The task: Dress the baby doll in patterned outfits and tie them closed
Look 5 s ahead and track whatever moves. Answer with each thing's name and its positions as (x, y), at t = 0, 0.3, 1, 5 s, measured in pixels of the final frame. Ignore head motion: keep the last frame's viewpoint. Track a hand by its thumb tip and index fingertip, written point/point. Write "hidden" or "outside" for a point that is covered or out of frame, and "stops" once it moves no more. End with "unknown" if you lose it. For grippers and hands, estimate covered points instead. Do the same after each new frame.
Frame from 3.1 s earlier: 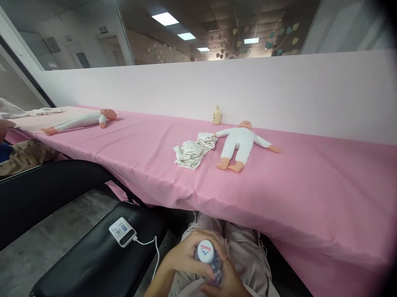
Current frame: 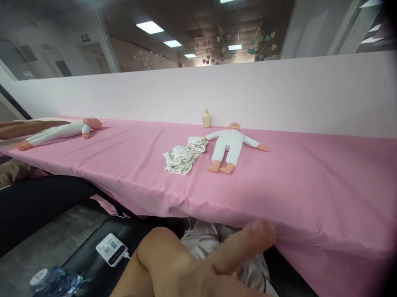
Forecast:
white patterned baby wrap top: (179, 156) (179, 156) (183, 158) (272, 255)

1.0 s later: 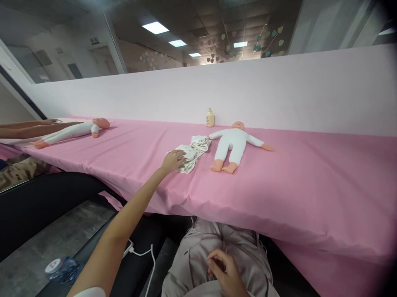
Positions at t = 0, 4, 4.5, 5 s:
white patterned baby wrap top: (185, 157) (269, 255) (283, 277) (291, 175)
left hand: (185, 157)/(186, 155) (203, 209)/(207, 216) (190, 239)/(204, 247) (245, 147)/(248, 145)

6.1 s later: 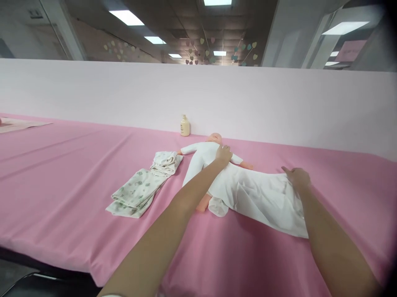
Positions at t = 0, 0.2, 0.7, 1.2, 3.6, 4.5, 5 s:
baby doll with white cloth body: (207, 155) (207, 155) (207, 158) (203, 134) (268, 186) (268, 192) (238, 177)
white patterned baby wrap top: (261, 196) (258, 194) (272, 197) (272, 197) (235, 183) (237, 193) (212, 181)
left hand: (227, 156)/(229, 156) (228, 159)/(229, 147) unknown
right hand: (283, 167)/(288, 175) (279, 165)/(284, 173) (217, 149)/(221, 157) (217, 134)/(216, 136) (235, 166)/(234, 161) (283, 182)/(281, 191) (245, 168)/(244, 171)

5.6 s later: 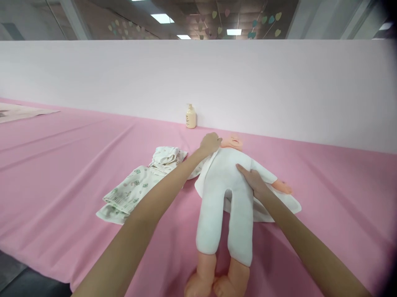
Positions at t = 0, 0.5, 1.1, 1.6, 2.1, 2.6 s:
white patterned baby wrap top: (203, 177) (206, 166) stops
white patterned baby pants: (128, 191) (128, 191) (128, 191) (122, 190) (122, 184) (122, 184)
left hand: (220, 141)/(219, 146) (225, 185)/(236, 183) (168, 158)/(171, 149) (151, 189)/(158, 177) (173, 167)/(175, 161) (210, 171)/(207, 172)
right hand: (237, 165)/(239, 170) (237, 165)/(237, 173) (238, 166)/(238, 173) (238, 167)/(239, 174) (251, 165)/(247, 175) (251, 169)/(250, 179)

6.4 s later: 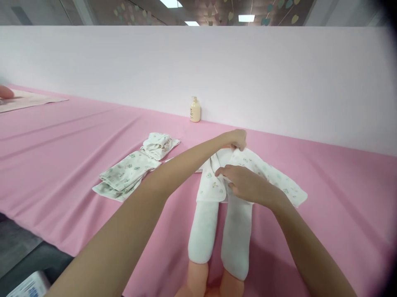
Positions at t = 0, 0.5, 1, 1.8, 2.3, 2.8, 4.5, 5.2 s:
baby doll with white cloth body: (225, 184) (225, 184) (225, 184) (225, 184) (230, 197) (225, 186) (215, 195) (215, 195)
white patterned baby wrap top: (217, 177) (223, 176) (221, 177) (219, 192) (212, 218) (178, 208) stops
white patterned baby pants: (125, 174) (125, 174) (125, 174) (125, 174) (125, 174) (125, 174) (113, 188) hidden
left hand: (241, 152)/(241, 151) (218, 151)/(210, 153) (239, 151)/(243, 147) (221, 172)/(213, 168) (220, 185)/(217, 182) (192, 176)/(190, 184) (92, 173)/(101, 171) unknown
right hand: (234, 183)/(216, 177) (235, 163)/(234, 164) (231, 165)/(234, 163) (282, 182)/(279, 182) (222, 257)/(237, 228) (227, 232)/(237, 207) (221, 270)/(232, 228) unknown

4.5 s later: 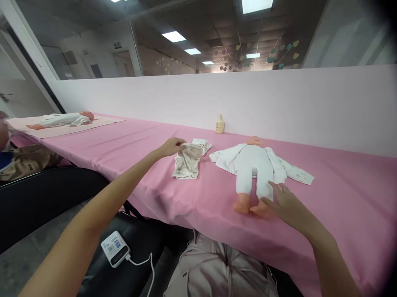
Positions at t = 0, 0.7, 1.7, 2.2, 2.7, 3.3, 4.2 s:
white patterned baby pants: (187, 161) (299, 166) (247, 201) (249, 199) (249, 202) (253, 199) (259, 195)
left hand: (190, 145)/(191, 146) (225, 93)/(248, 92) (248, 166)/(247, 162) (246, 162)/(246, 158) (247, 171)/(248, 168) (245, 160)/(245, 164) (241, 162)/(247, 159)
right hand: (261, 193)/(263, 180) (356, 110)/(365, 78) (255, 161)/(251, 160) (255, 159)/(254, 160) (251, 163)/(252, 159) (249, 168)/(247, 165) (251, 168)/(249, 164)

